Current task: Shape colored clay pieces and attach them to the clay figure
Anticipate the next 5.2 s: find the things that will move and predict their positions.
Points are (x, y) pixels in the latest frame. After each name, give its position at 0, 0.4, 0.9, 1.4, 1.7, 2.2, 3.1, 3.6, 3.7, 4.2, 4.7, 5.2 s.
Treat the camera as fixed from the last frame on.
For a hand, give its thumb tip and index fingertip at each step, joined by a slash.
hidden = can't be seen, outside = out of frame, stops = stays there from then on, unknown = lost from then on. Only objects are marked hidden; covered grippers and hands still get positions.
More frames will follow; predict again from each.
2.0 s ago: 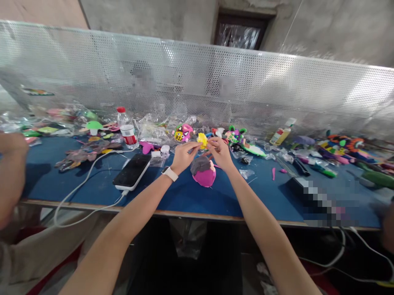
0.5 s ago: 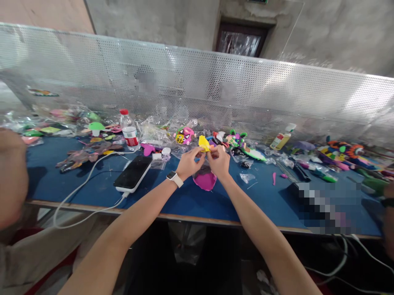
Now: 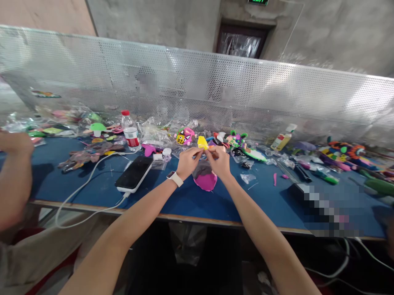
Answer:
yellow clay lump: (203, 143) (204, 143) (205, 143) (203, 146) (195, 148) (194, 154) (193, 152) (199, 149) (199, 151) (197, 152) (194, 150) (201, 149)
left hand: (203, 151)/(205, 150) (203, 152)/(205, 152) (203, 151)/(202, 144) (202, 148)/(201, 150) (200, 147)/(203, 150) (199, 143)/(195, 145) (203, 147)/(199, 150) (200, 144)/(200, 147) (201, 144)/(199, 147) (201, 147)/(200, 150) (194, 141)/(192, 146) (201, 146)/(200, 149)
right hand: (205, 151)/(207, 152) (205, 153)/(208, 148) (206, 152)/(210, 149) (204, 153)/(207, 154) (199, 157)/(200, 157) (199, 157)/(201, 152) (200, 157)/(201, 155) (203, 153)/(203, 150) (202, 154)/(202, 151) (200, 156)/(200, 150) (207, 150)/(207, 148) (204, 152)/(206, 148)

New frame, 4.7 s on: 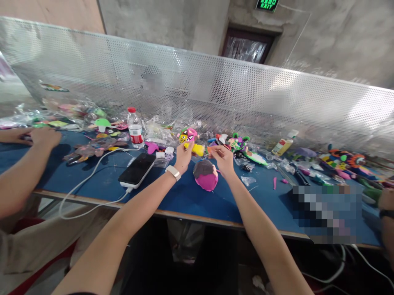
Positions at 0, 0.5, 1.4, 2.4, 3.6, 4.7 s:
yellow clay lump: (197, 150) (204, 149) (202, 153) (208, 154) (203, 159) (207, 151)
left hand: (197, 141)/(196, 145) (204, 146)/(203, 149) (211, 153)/(207, 157) (207, 155)/(209, 157) (204, 151)/(206, 152) (201, 144)/(200, 147)

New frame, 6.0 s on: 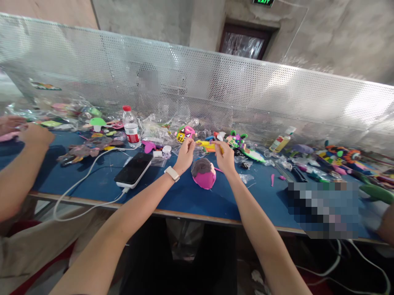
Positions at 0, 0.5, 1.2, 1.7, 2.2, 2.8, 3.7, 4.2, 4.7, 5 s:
yellow clay lump: (206, 145) (228, 148) (211, 151) (216, 150) (223, 147) (217, 153) (217, 152) (210, 150) (224, 147) (224, 149)
clear plastic clay wrapper: (199, 143) (201, 143) (207, 150) (210, 148) (207, 146) (206, 147) (206, 150) (203, 151) (205, 145) (200, 142)
left hand: (195, 140)/(194, 146) (194, 141)/(194, 146) (207, 154)/(209, 156) (206, 151)/(208, 155) (199, 144)/(199, 148) (205, 148)/(203, 149) (202, 145)/(199, 148) (207, 149)/(203, 151) (204, 145)/(199, 147) (199, 142)/(194, 144)
right hand: (216, 144)/(211, 143) (222, 140)/(221, 140) (216, 146)/(209, 139) (223, 139)/(217, 144) (215, 148)/(220, 143) (210, 146)/(212, 148) (210, 145)/(211, 148) (208, 152)/(204, 142) (226, 144)/(222, 137) (228, 138)/(226, 141)

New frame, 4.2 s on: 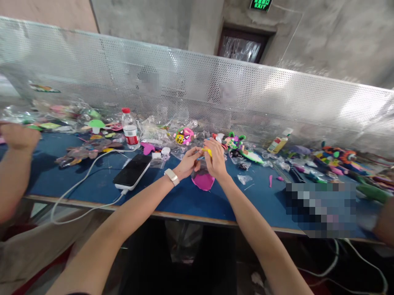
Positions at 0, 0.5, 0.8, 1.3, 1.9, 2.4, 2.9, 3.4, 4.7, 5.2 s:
yellow clay lump: (208, 152) (222, 148) (222, 151) (219, 153) (214, 154) (214, 155) (217, 153) stops
clear plastic clay wrapper: (202, 152) (204, 147) (199, 144) (204, 146) (200, 150) stops
left hand: (205, 150)/(202, 153) (203, 147)/(198, 148) (197, 144)/(193, 145) (204, 149)/(199, 152) (197, 144)/(191, 149) (199, 146)/(196, 147) (198, 144)/(197, 143) (195, 142)/(195, 144) (196, 145)/(194, 144) (198, 146)/(196, 143)
right hand: (206, 153)/(202, 144) (224, 146)/(221, 139) (226, 140)/(224, 143) (221, 140)/(215, 145) (205, 151)/(205, 152) (206, 152)/(204, 152) (209, 149)/(208, 150) (207, 151)/(205, 152) (207, 150)/(206, 150) (209, 148)/(209, 150)

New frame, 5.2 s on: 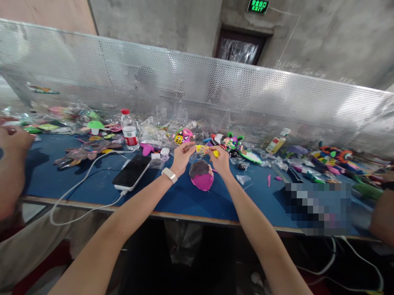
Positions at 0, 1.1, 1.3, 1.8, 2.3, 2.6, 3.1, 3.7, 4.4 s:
yellow clay lump: (216, 153) (217, 153) (216, 153) (216, 153) (217, 148) (210, 146) (210, 146) (223, 150) (220, 147)
left hand: (197, 147)/(195, 144) (199, 148)/(199, 144) (199, 148)/(199, 146) (196, 144)/(196, 141) (195, 144)/(201, 141) (194, 144)/(204, 141) (200, 149)/(208, 143) (200, 150)/(205, 144) (200, 149)/(200, 140)
right hand: (208, 149)/(208, 150) (210, 148)/(209, 149) (209, 148)/(208, 150) (208, 148)/(207, 150) (212, 149)/(216, 138) (208, 150)/(210, 137) (210, 148)/(206, 138) (227, 142)/(220, 143) (221, 144)/(216, 145)

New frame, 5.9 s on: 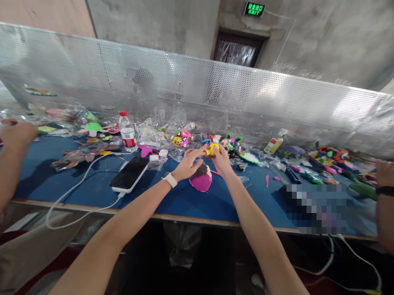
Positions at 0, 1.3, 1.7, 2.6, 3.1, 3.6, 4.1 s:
yellow clay lump: (212, 149) (210, 153) (207, 155) (209, 156) (208, 156) (212, 154) (208, 155)
clear plastic clay wrapper: (205, 152) (196, 150) (195, 150) (193, 151) (195, 152) (197, 152) (202, 155)
left hand: (203, 160)/(208, 145) (199, 152)/(195, 143) (196, 148)/(198, 144) (199, 150)/(197, 147) (201, 152)/(199, 150) (199, 155)/(202, 156) (201, 162)/(209, 161)
right hand: (215, 145)/(210, 143) (202, 154)/(204, 149) (199, 155)/(199, 152) (201, 153)/(201, 153) (203, 155)/(201, 154) (208, 152)/(206, 149) (209, 150)/(205, 150)

